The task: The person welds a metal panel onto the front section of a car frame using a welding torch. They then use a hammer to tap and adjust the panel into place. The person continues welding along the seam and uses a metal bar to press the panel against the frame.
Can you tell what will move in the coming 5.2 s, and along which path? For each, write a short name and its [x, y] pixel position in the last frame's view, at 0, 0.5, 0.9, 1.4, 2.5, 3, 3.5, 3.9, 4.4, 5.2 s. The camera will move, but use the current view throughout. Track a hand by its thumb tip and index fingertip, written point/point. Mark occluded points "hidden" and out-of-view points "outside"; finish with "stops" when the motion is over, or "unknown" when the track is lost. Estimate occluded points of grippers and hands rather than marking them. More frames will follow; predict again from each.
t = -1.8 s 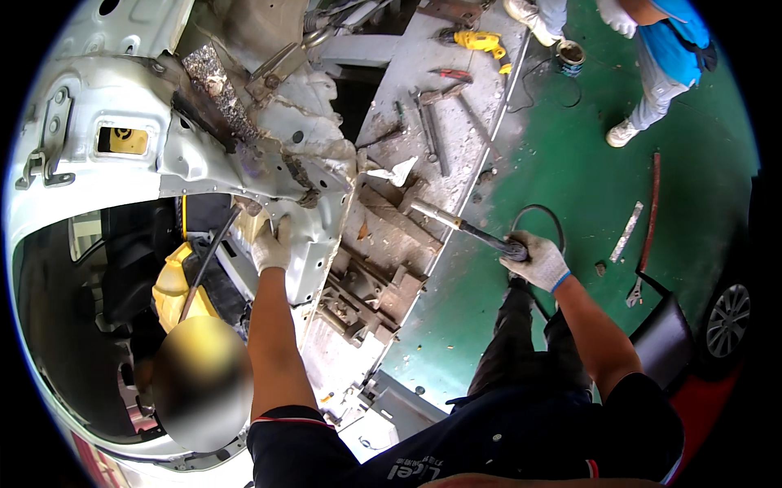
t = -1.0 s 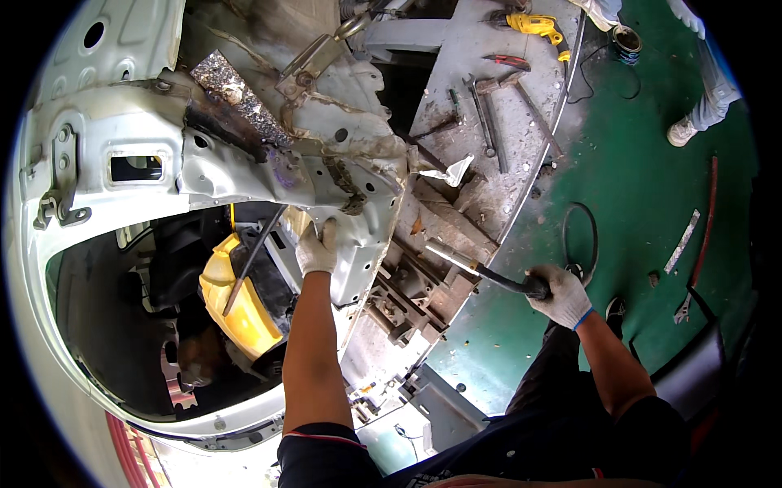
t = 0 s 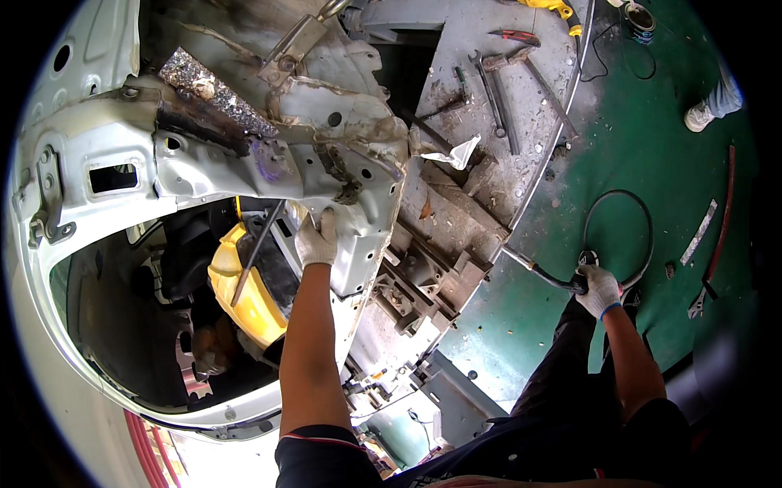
welding torch with red handle: [562, 284] [619, 281] [636, 239] [663, 199] [691, 186] [679, 202] [687, 189] [692, 198] stops
left hand: [329, 212]/[318, 208] [335, 212]/[323, 209] [340, 207]/[321, 217] [375, 105]/[369, 132] [354, 86]/[356, 122] [563, 320]/[552, 326] [548, 291]/[552, 294] [550, 301]/[552, 309] [557, 296]/[560, 303] [560, 303]/[561, 310]
right hand: [579, 289]/[580, 271] [629, 298]/[631, 277] [643, 262]/[645, 242] [675, 221]/[670, 204] [698, 218]/[696, 198] [693, 227]/[692, 211] [695, 213]/[691, 197] [696, 222]/[694, 203] stops

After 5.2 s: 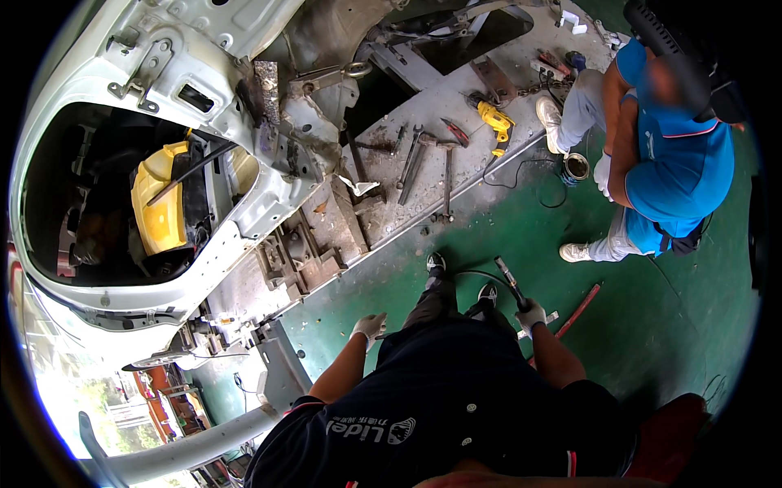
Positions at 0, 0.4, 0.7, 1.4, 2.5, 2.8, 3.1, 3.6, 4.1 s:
welding torch with red handle: [518, 296] [515, 295] [504, 285] [411, 231] [326, 180] [316, 178] [330, 169] [326, 171] [360, 200]
left hand: [382, 313]/[382, 321] [382, 306]/[385, 314] [298, 243]/[300, 233] [144, 21]/[119, 41] unknown
right hand: [515, 312]/[520, 302] [514, 312]/[519, 301] [511, 306]/[516, 295] [413, 262]/[420, 243] [317, 205]/[326, 198] [311, 204]/[322, 197] [317, 201]/[325, 196] [318, 199]/[329, 200] [342, 219]/[353, 215]

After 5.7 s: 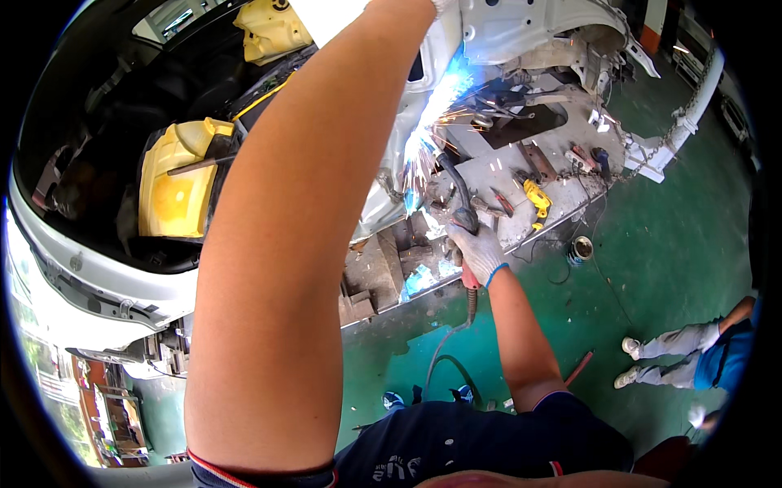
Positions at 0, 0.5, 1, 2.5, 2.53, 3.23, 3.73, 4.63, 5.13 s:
welding torch with red handle: [463, 205] [499, 214] [490, 202] [546, 342] [541, 341] [519, 330] [528, 318] [524, 284] [553, 229]
right hand: [448, 227]/[450, 235] [435, 239]/[437, 238] [433, 230]/[434, 229] [522, 353]/[524, 355] [518, 355]/[520, 357] [498, 349]/[502, 345] [505, 338]/[511, 335] [505, 316]/[506, 309] [530, 271]/[532, 271]

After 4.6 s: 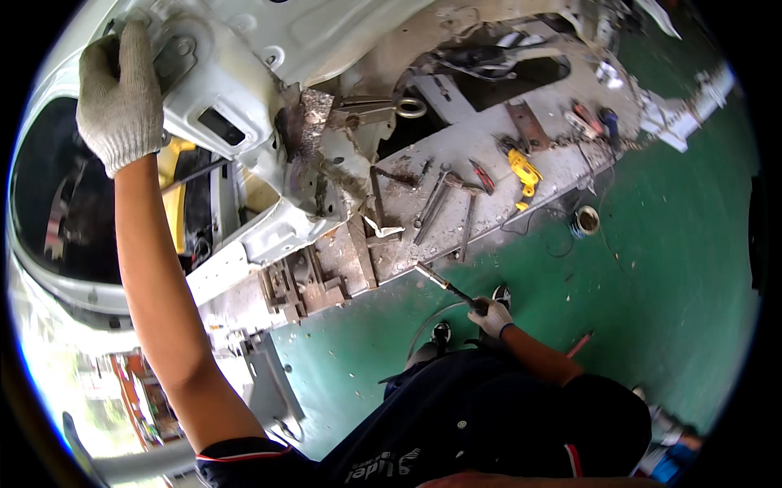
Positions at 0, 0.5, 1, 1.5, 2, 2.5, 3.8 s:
welding torch with red handle: [470, 301] [516, 239] [522, 254] [493, 168] [460, 141] [455, 149] [455, 149]
rusty steel channel with holes: [528, 127] [528, 127] [528, 127] [528, 127] [528, 127] [528, 127] [518, 162]
left hand: [145, 21]/[121, 41] [136, 43]/[116, 57] [249, 153]/[240, 153] [418, 383]/[412, 396] [462, 393]/[465, 398] [527, 379]/[531, 385] [478, 249]/[484, 254]
right hand: [469, 315]/[474, 306] [505, 266]/[509, 265] [513, 275]/[516, 273] [496, 190]/[503, 195] [464, 153]/[473, 162] [548, 136]/[557, 134] [549, 163]/[553, 173]

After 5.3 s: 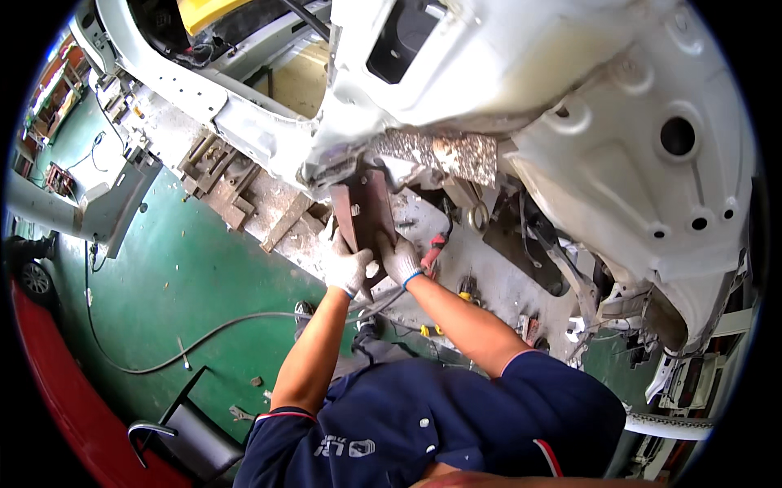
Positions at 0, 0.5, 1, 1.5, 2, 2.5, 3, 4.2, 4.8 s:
rusty steel channel with holes: [364, 217] [369, 211] [373, 206] [362, 211] [390, 261] [384, 271] [375, 276] [447, 302] [448, 291]
left hand: [367, 249]/[356, 222] [373, 248]/[356, 225] [371, 240]/[355, 215] [365, 247]/[352, 213] [382, 275]/[387, 245] [370, 295]/[380, 255] [363, 298]/[375, 259] [333, 305]/[328, 308] [278, 334]/[275, 338]
right hand: [378, 232]/[385, 233] [379, 230]/[378, 229] [379, 222]/[379, 222] [376, 227]/[377, 224] [411, 278]/[425, 268] [425, 287]/[427, 257] [412, 351]/[395, 309] [446, 310]/[441, 311] [424, 315]/[423, 315]

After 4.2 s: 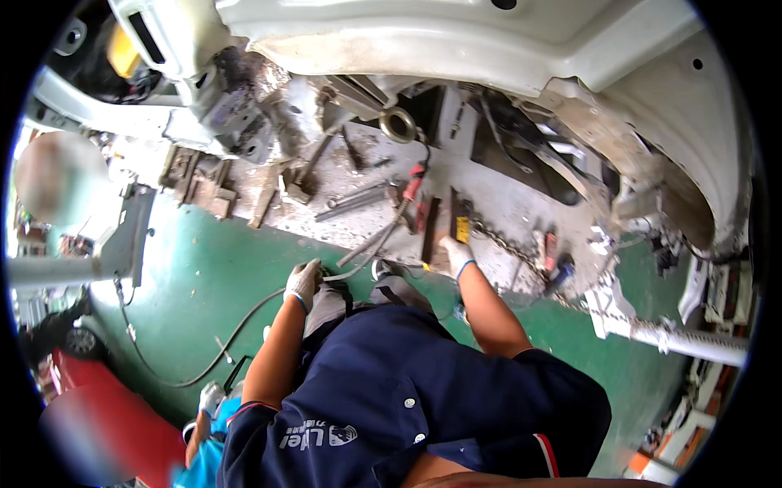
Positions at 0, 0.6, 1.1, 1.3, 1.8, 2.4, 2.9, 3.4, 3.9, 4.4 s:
welding torch with red handle: [419, 171] [419, 171] [419, 171] [419, 171] [419, 168] [415, 165] [385, 188] [278, 268] [209, 195] [206, 189]
left hand: [317, 258]/[317, 263] [277, 300]/[277, 305] [167, 148]/[175, 141] [100, 67]/[123, 53] unknown
right hand: [441, 238]/[438, 241] [433, 250]/[433, 250] [397, 261]/[396, 264] [379, 282]/[382, 281] [345, 276]/[345, 277] [383, 205]/[392, 210] [349, 238]/[355, 231] [266, 289]/[283, 278] [228, 229]/[238, 220] [215, 215]/[218, 200]

